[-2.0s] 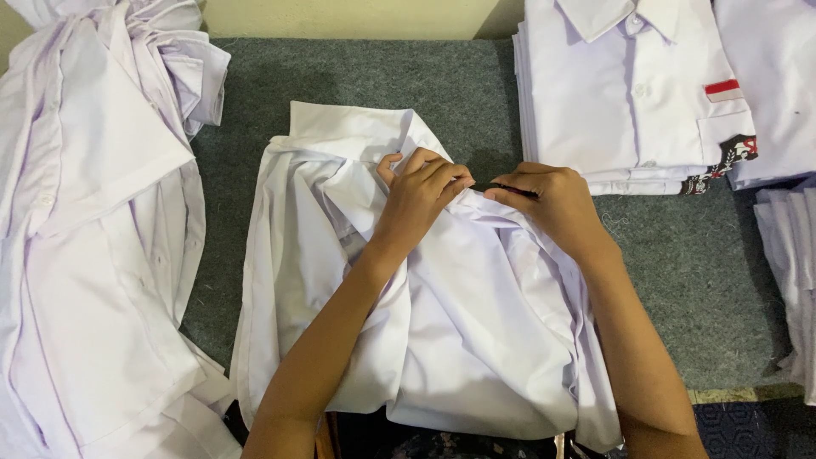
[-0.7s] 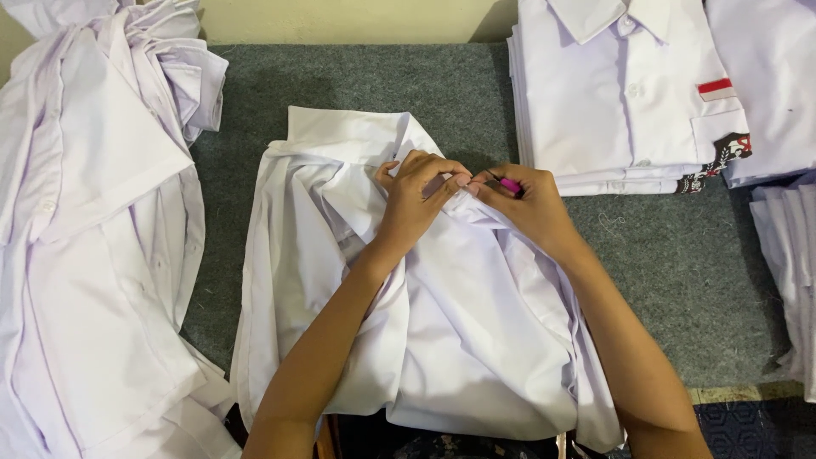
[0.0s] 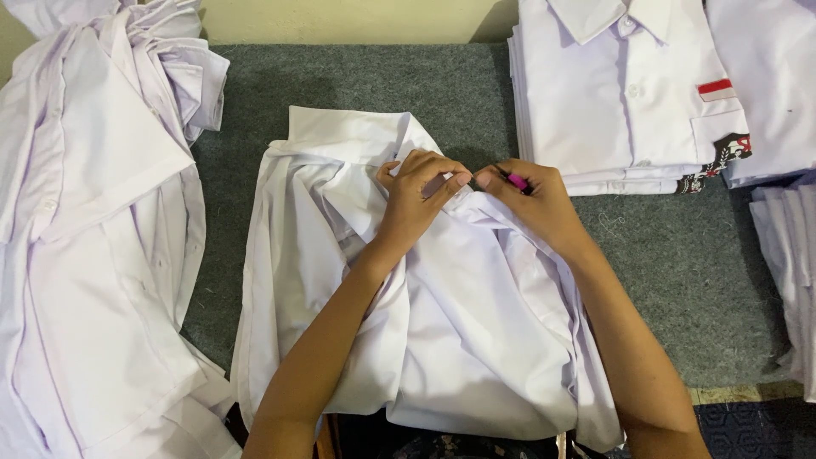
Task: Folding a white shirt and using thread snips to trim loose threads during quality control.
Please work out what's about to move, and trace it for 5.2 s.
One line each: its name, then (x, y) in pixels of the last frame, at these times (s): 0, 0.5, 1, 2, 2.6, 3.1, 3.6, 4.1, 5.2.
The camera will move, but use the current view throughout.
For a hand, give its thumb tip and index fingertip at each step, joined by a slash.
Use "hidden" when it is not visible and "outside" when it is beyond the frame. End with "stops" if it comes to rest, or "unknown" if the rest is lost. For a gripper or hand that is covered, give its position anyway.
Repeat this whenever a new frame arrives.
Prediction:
pink and black thread snips: (514, 180) (516, 180) (549, 152) (576, 150) (603, 138) (604, 132) (591, 142) (583, 143) (588, 151)
left hand: (471, 180)/(469, 177) (473, 180)/(470, 179) (468, 178)/(464, 178) (474, 238)/(484, 222) (429, 210)/(427, 212) (381, 156)/(377, 167) (468, 290)/(469, 278) (417, 234)/(421, 223) (439, 275)/(441, 260)
right hand: (480, 182)/(479, 184) (477, 186)/(479, 181) (523, 151)/(530, 139) (542, 143)/(550, 163) (568, 118)/(577, 149) (569, 117)/(574, 137) (571, 136)/(574, 148) (559, 141)/(563, 152) (572, 165)/(575, 163)

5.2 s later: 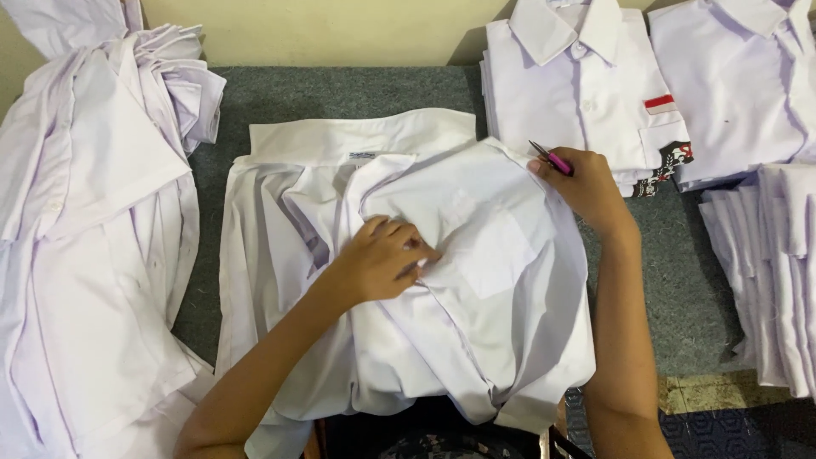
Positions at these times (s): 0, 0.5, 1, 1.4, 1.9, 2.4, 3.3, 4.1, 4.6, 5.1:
white collared shirt with blue label: (402, 274) (388, 279) (377, 281) (377, 279) (379, 278) (375, 276) (375, 273) stops
pink and black thread snips: (553, 159) (531, 184) (522, 178) (463, 227) (473, 211) (459, 186) (480, 178) (487, 174) (460, 197) (455, 200)
left hand: (420, 273)/(421, 260) (383, 299)/(398, 279) (401, 219)/(398, 198) (411, 183)/(403, 176) (414, 187)/(413, 162) (414, 191)/(423, 183) (422, 201)/(420, 199) (423, 196)/(419, 192) (423, 199)/(415, 196) (426, 192)/(413, 193)
right hand: (540, 171)/(543, 171) (519, 197)/(522, 191) (496, 182)/(505, 182) (457, 248)/(455, 229) (458, 222)/(453, 207) (454, 192)/(450, 180) (477, 177)/(471, 165) (466, 180)/(476, 170) (456, 209)/(455, 190) (449, 213)/(448, 195)

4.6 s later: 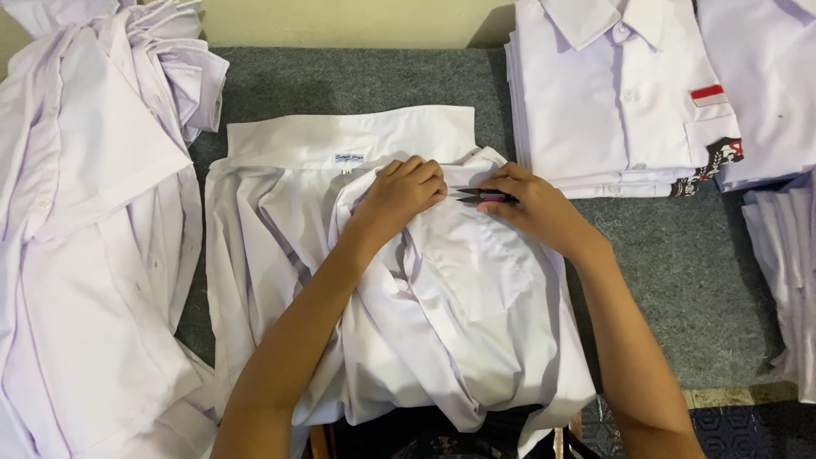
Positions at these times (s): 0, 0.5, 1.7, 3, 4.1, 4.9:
pink and black thread snips: (485, 196) (477, 198) (475, 199) (496, 185) (523, 170) (536, 172)
left hand: (441, 196)/(433, 193) (445, 189)/(431, 190) (445, 191)/(431, 191) (443, 186)/(435, 186) (454, 197)/(449, 192) (451, 205)/(447, 202)
right hand: (481, 209)/(478, 188) (470, 212)/(469, 192) (471, 209)/(469, 191) (487, 197)/(483, 173) (516, 171)/(519, 155) (526, 169)/(525, 159)

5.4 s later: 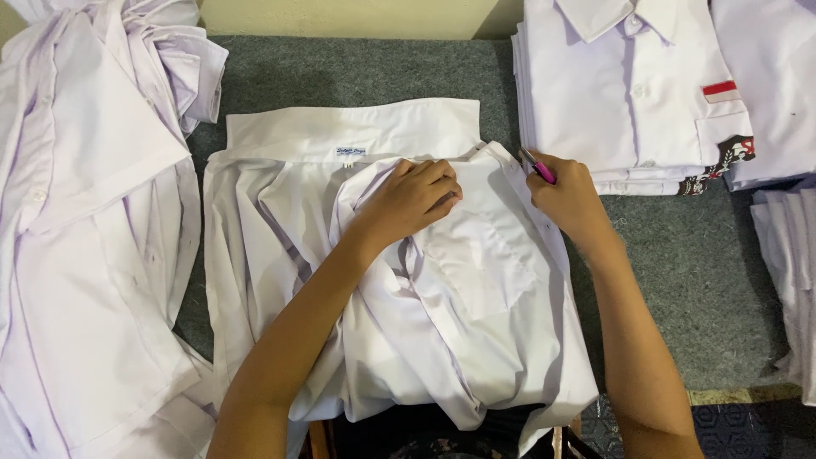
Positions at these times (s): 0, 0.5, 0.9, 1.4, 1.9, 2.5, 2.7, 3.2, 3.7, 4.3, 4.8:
pink and black thread snips: (539, 168) (535, 170) (522, 172) (513, 185) (526, 212) (511, 223) (510, 223) (513, 223) (533, 201) (536, 198) (505, 230)
left hand: (454, 202)/(450, 199) (457, 205)/(456, 202) (466, 232)/(475, 223) (471, 219)/(468, 217) (477, 216)/(469, 205) (470, 231)/(464, 209) (468, 232)/(465, 207) (469, 232)/(465, 209) (468, 228)/(469, 219) (464, 224)/(460, 218) (440, 216)/(457, 197)
right hand: (536, 180)/(527, 174) (526, 177)/(520, 159) (505, 183)/(511, 166) (497, 184)/(497, 170) (514, 220)/(522, 206) (500, 230)/(505, 214) (499, 229)/(502, 214) (502, 225)/(502, 215) (521, 206)/(528, 191) (526, 200)/(529, 188) (485, 234)/(486, 239)

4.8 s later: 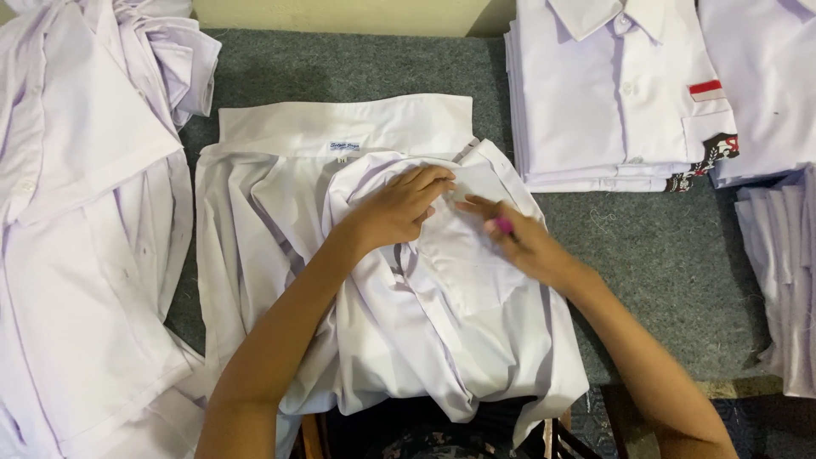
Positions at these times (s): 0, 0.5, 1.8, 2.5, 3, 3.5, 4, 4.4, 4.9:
pink and black thread snips: (497, 223) (518, 227) (535, 277) (500, 230) (514, 216) (498, 217) (495, 237) (491, 224) (500, 214)
left hand: (433, 210)/(450, 192) (431, 211)/(448, 192) (406, 253)/(416, 208) (403, 259)/(406, 234) (430, 194)/(431, 209) (452, 201)/(439, 213) (434, 209)/(451, 214) (437, 233)/(455, 215) (440, 199)/(441, 221)
right hand: (478, 227)/(479, 232) (491, 230)/(500, 253) (510, 300)/(530, 318) (485, 238)/(494, 245) (487, 223)/(504, 240) (467, 215)/(468, 218) (462, 233)/(463, 222) (470, 225)/(465, 225) (499, 220)/(488, 214)

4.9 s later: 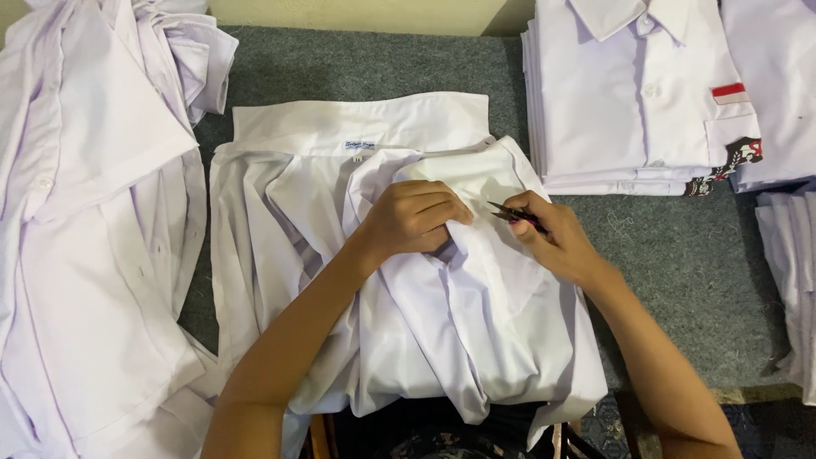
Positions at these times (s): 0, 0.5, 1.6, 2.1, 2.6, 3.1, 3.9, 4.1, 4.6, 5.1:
pink and black thread snips: (518, 217) (507, 234) (505, 236) (513, 232) (509, 246) (507, 249) (510, 237) (506, 239) (502, 240) (516, 230)
right hand: (518, 223)/(504, 216) (498, 236)/(487, 230) (493, 239)/(483, 238) (501, 231)/(492, 233) (499, 257)/(489, 241) (493, 257)/(487, 243) (498, 244)/(490, 233) (494, 246)/(486, 233) (489, 245)/(483, 235) (499, 235)/(491, 228)

